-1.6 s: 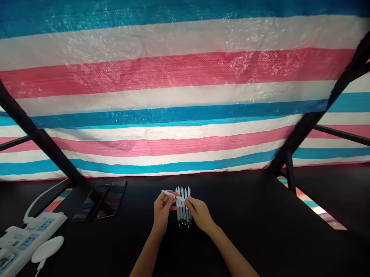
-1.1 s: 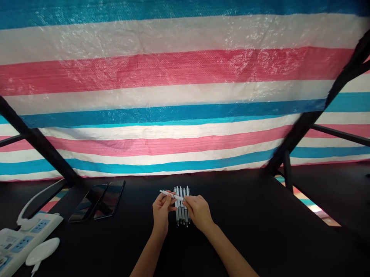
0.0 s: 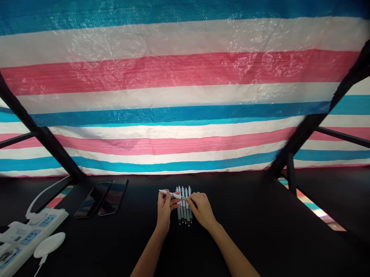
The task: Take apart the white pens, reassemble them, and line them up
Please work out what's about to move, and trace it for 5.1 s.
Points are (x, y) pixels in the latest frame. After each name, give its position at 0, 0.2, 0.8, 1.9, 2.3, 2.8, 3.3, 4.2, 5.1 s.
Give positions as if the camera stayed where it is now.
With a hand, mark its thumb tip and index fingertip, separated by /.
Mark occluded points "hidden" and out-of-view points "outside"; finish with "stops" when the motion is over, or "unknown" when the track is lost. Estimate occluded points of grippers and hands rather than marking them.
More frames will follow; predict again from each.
white pen with grey grip: (176, 195) (176, 195) (176, 195) (175, 196) (172, 195) (167, 193) (169, 194) (176, 197) (174, 195)
left hand: (171, 190)/(170, 192) (169, 190)/(168, 191) (177, 193)/(169, 189) (177, 193)/(175, 194) (169, 189)/(167, 192) (164, 188)/(163, 191) (166, 189)/(165, 192) (178, 195)/(177, 195) (175, 193)/(175, 194)
right hand: (189, 197)/(188, 204) (187, 199)/(186, 198) (189, 198)/(188, 199) (188, 199)/(186, 200) (190, 197)/(188, 198) (191, 196)/(189, 196) (191, 196)/(188, 196) (189, 199)/(186, 199) (189, 198)/(187, 199)

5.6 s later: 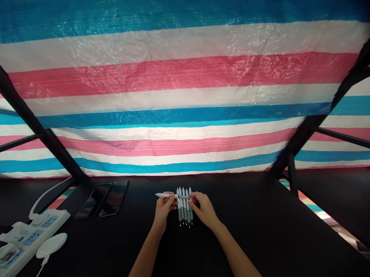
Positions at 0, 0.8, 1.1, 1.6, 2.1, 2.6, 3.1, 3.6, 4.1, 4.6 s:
white pen with grey grip: (174, 196) (175, 197) (175, 197) (175, 197) (175, 197) (175, 197) (174, 197) (169, 198) (172, 206) (173, 201)
left hand: (175, 193)/(174, 194) (176, 194)/(175, 195) (176, 193)/(175, 195) (177, 194)/(176, 195) (177, 194)/(176, 196) (177, 194)/(176, 195) (177, 194)/(170, 186) (169, 192)/(157, 181) (174, 196)/(168, 183) (172, 193)/(163, 179)
right hand: (190, 200)/(188, 199) (191, 197)/(190, 204) (189, 200)/(189, 200) (190, 198)/(190, 204) (188, 199)/(188, 202) (189, 199)/(189, 205) (187, 201)/(191, 211) (189, 200)/(191, 208) stops

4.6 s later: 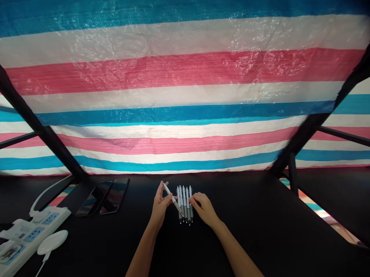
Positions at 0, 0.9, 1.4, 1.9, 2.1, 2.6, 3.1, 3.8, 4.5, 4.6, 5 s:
white pen with grey grip: (173, 199) (173, 208) (173, 209) (171, 208) (171, 209) (171, 208) (171, 208) (169, 208) (158, 207) stops
left hand: (172, 191)/(163, 178) (172, 194)/(165, 183) (174, 195)/(164, 194) (172, 194)/(162, 194) (173, 194)/(166, 188) (174, 195)/(169, 189) (171, 193)/(168, 187) (171, 192)/(168, 185) (158, 193)/(157, 182) (158, 193)/(157, 183) (180, 201)/(180, 197)

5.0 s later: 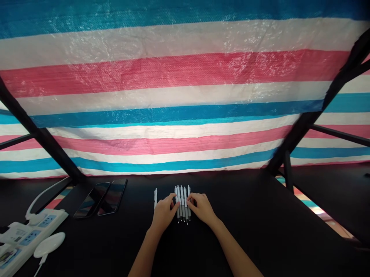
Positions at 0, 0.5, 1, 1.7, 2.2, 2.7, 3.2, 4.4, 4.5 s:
white pen with grey grip: (177, 205) (173, 205) (174, 193) (178, 197) (177, 195) (177, 195) (178, 196) (172, 192) (171, 192)
left hand: (178, 201)/(178, 196) (177, 204)/(177, 206) (177, 194)/(166, 182) (172, 192)/(172, 190) (170, 190)/(169, 191) (171, 191)/(169, 194) (172, 191)/(169, 195) (161, 187)/(161, 190) (160, 187)/(160, 190)
right hand: (189, 200)/(188, 204) (188, 200)/(187, 203) (185, 199)/(183, 198) (185, 198)/(182, 206) (186, 198)/(184, 191) (188, 197)/(188, 189) (188, 198)/(188, 192) stops

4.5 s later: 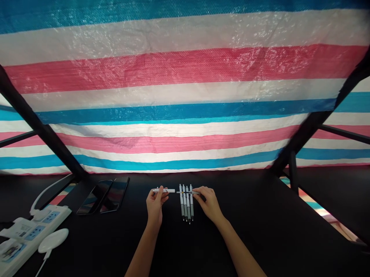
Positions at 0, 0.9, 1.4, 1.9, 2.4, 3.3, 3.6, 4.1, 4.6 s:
white pen with grey grip: (173, 191) (177, 193) (180, 194) (181, 195) (179, 194) stops
left hand: (163, 186)/(162, 189) (168, 187)/(166, 190) (173, 189)/(171, 193) (176, 191)/(172, 195) (173, 189)/(171, 193) stops
right hand: (195, 193)/(192, 192) (194, 194)/(191, 193) (192, 196)/(189, 194) (191, 196)/(189, 198) (192, 196)/(192, 197) (194, 193)/(195, 200) (192, 196)/(193, 200) stops

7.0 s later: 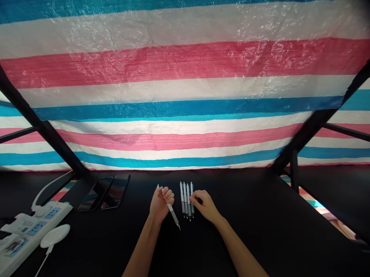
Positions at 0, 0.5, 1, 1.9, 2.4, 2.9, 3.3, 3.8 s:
white pen with grey grip: (171, 208) (169, 207) (169, 207) (164, 205) (150, 199) (150, 197) (144, 202) (144, 202)
left hand: (165, 186)/(161, 194) (163, 186)/(159, 194) (162, 185)/(160, 194) (156, 184)/(158, 188) (155, 189)/(153, 183) (155, 188)/(153, 184) (184, 201)/(183, 196) (181, 202)/(183, 204)

